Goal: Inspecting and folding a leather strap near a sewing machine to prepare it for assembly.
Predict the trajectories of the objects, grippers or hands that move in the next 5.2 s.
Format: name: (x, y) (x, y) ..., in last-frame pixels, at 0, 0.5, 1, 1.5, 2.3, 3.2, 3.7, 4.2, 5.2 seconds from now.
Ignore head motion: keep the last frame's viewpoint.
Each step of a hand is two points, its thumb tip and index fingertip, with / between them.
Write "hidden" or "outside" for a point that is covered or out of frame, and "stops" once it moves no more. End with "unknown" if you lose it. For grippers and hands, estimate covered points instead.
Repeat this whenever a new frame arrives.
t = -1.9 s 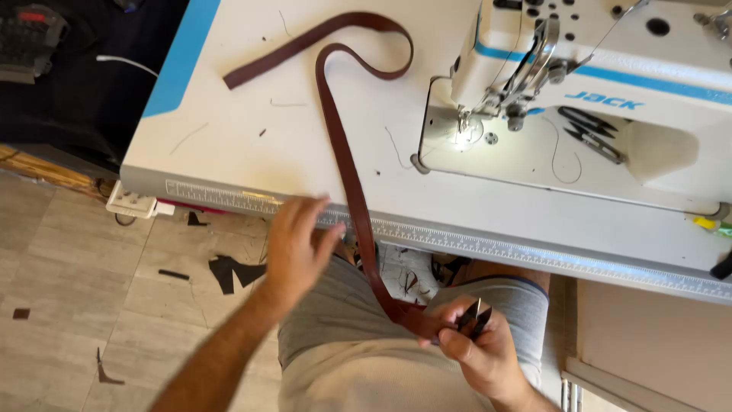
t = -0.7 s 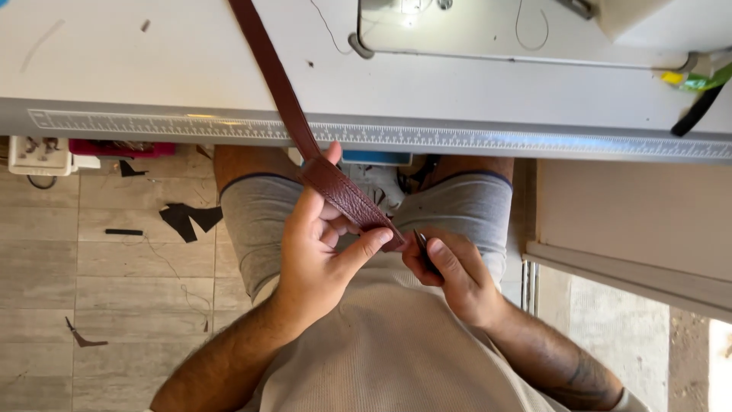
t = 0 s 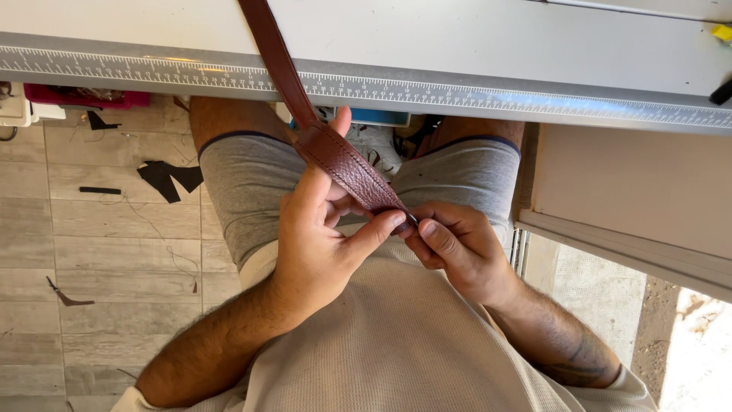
long brown leather strap: (318, 140) (320, 145) (327, 145) (328, 150) (332, 158) (332, 154) (334, 161) (336, 161) (330, 165)
left hand: (402, 214)/(340, 114) (403, 216)/(338, 117) (408, 219)/(350, 126) (394, 214)/(351, 131) (401, 222)/(354, 141) (390, 220)/(361, 144) (397, 227)/(362, 158) (402, 228)/(367, 159) (384, 227)/(357, 178)
right hand: (425, 222)/(405, 242) (424, 226)/(411, 245) (423, 226)/(410, 244) (419, 226)/(412, 248) (417, 225)/(409, 241) (412, 226)/(407, 240) stops

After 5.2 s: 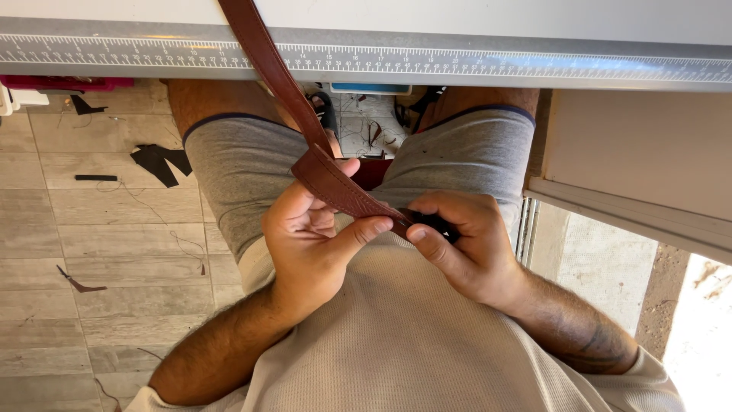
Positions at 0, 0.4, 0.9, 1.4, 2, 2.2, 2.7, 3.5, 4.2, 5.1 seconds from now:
long brown leather strap: (318, 153) (321, 153) (321, 149) (318, 145) (306, 158) (306, 157) (305, 157) (304, 160) (306, 160) (296, 154)
left hand: (383, 221)/(351, 166) (388, 225)/(355, 166) (395, 229)/(366, 169) (371, 220)/(346, 147) (382, 223)/(331, 154) (382, 224)/(334, 156) (385, 223)/(336, 155) (382, 225)/(331, 157) (384, 227)/(337, 160) (378, 219)/(314, 145)
right hand: (414, 228)/(407, 229) (414, 226)/(410, 227) (411, 228)/(410, 232) (412, 223)/(408, 230) (412, 230)/(408, 226) (412, 225)/(413, 234) (410, 228)/(408, 226) (407, 230)/(406, 223) (407, 226)/(406, 226) (415, 246)/(404, 231)

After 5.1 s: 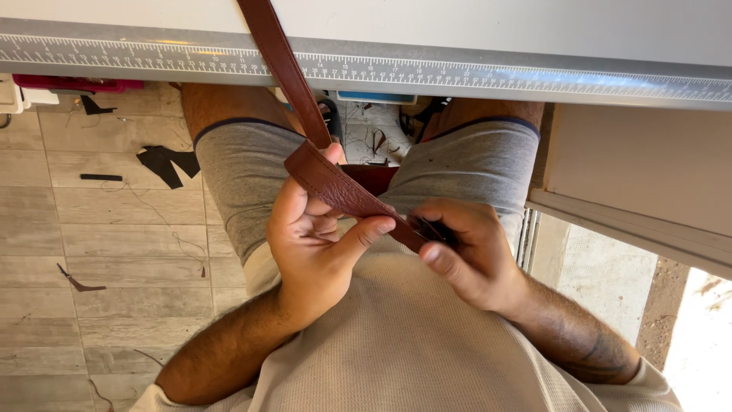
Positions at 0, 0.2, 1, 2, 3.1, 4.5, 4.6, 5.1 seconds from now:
long brown leather strap: (313, 158) (315, 161) (318, 162) (325, 158) (309, 168) (297, 175) (297, 168) (316, 153)
left hand: (389, 224)/(330, 150) (393, 222)/(338, 151) (394, 231)/(342, 161) (405, 232)/(359, 165) (395, 224)/(337, 147) (347, 202)/(352, 168) (334, 199)/(333, 163) (372, 211)/(363, 208)
right hand: (428, 250)/(414, 237) (422, 237)/(414, 237) (419, 230)/(417, 243) (414, 230)/(412, 235) (418, 234)/(414, 224) (393, 239)/(406, 237) (404, 235)/(417, 233) (420, 229)/(410, 212)

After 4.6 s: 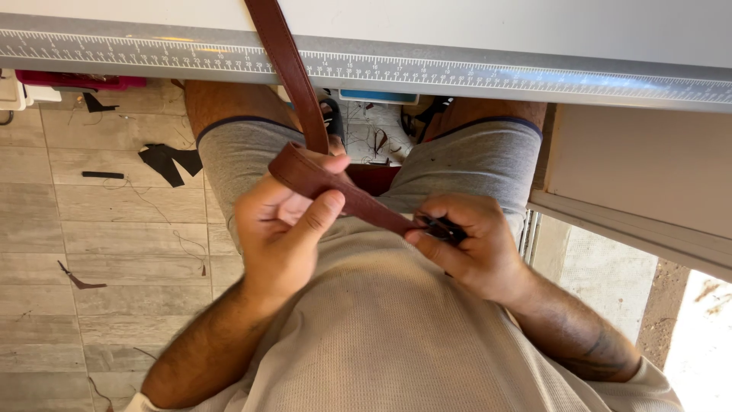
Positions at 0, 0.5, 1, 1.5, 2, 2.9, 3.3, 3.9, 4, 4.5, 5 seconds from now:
long brown leather strap: (302, 166) (321, 150) (322, 156) (323, 157) (326, 163) (327, 161) (327, 160) (328, 161) (328, 161) (308, 157) (288, 171)
black thread snips: (440, 228) (434, 217) (432, 225) (433, 224) (434, 223) (438, 225) (438, 222) (433, 225) (433, 222) (439, 262) (448, 266)
left hand: (338, 196)/(338, 161) (376, 209)/(368, 206) (384, 216)/(373, 215) (389, 219)/(380, 215) (393, 219)/(390, 215) (394, 223)/(386, 216) (400, 226)/(387, 194) (402, 230)/(382, 184) (402, 231)/(382, 183) (370, 241)/(349, 247) (361, 258)/(347, 266)
right hand: (407, 234)/(420, 232) (425, 227)/(414, 210) (419, 238)/(417, 222) (424, 230)/(427, 232) (420, 232)/(417, 227) (426, 231)/(420, 234) (426, 229)/(417, 228) (422, 228)/(420, 238) (424, 227)/(420, 232) (420, 239)/(424, 230) (431, 233)/(436, 228)

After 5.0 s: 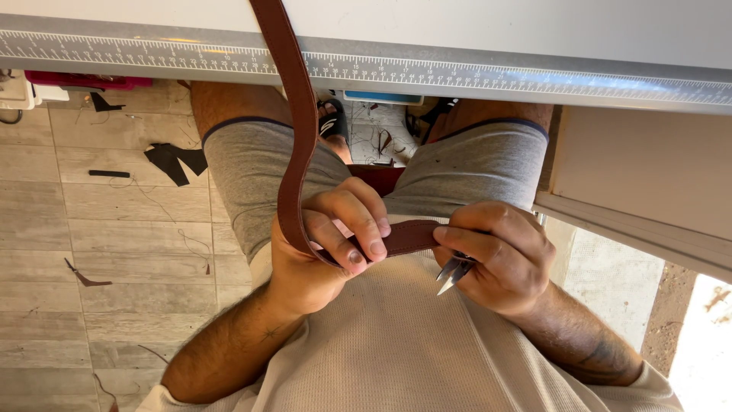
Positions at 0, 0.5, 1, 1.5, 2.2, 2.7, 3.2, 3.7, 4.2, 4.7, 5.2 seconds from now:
long brown leather strap: (295, 174) (222, 186) (226, 187) (287, 150) (288, 140) (257, 97) (244, 37) (264, 28) (281, 28) (304, 58) (306, 78)
black thread snips: (454, 270) (467, 284) (472, 280) (464, 237) (442, 242) (449, 225) (458, 174) (414, 190) (433, 180) (436, 190) (427, 200)
left hand: (368, 262)/(354, 270) (304, 221)/(285, 248) (312, 221)/(292, 243) (334, 182)/(326, 162) (323, 170)/(321, 159) (242, 102)/(248, 90) (230, 58)/(223, 31) (247, 72)/(239, 40) (356, 139)/(328, 98) (385, 188)/(344, 137) (393, 196)/(347, 151)
right hand: (438, 237)/(443, 232) (464, 232)/(467, 241) (455, 243)/(464, 238) (425, 248)/(438, 240) (410, 241)/(423, 237) (419, 228)/(429, 224) (434, 174)/(439, 159) (398, 195)/(397, 180) (383, 181)/(386, 170) (453, 190)/(397, 185) (422, 203)/(403, 191)

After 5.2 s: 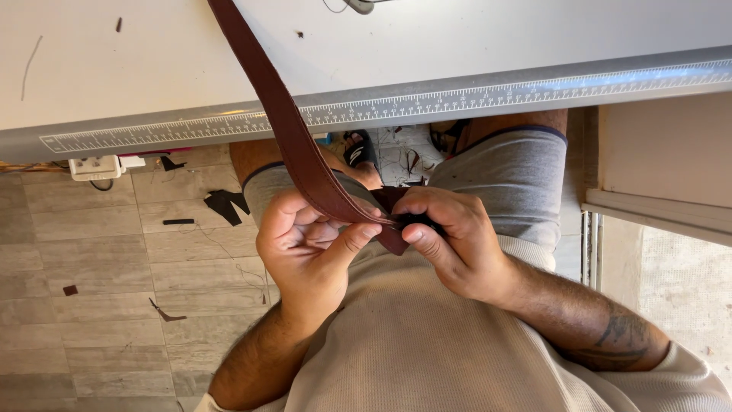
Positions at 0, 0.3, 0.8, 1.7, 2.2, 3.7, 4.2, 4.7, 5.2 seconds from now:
long brown leather strap: (295, 137) (302, 151) (312, 163) (319, 168) (323, 169) (320, 167) (319, 168) (319, 167) (312, 171)
left hand: (382, 223)/(336, 190) (383, 225)/(337, 193) (381, 235)/(340, 207) (384, 232)/(344, 209) (387, 232)/(349, 211) (387, 222)/(359, 183) (394, 226)/(354, 182) (394, 226)/(347, 181) (382, 225)/(342, 187)
right hand: (406, 226)/(394, 216) (410, 228)/(396, 220) (413, 231)/(390, 217) (412, 231)/(404, 227) (409, 231)/(406, 226) (408, 226)/(404, 222) stops

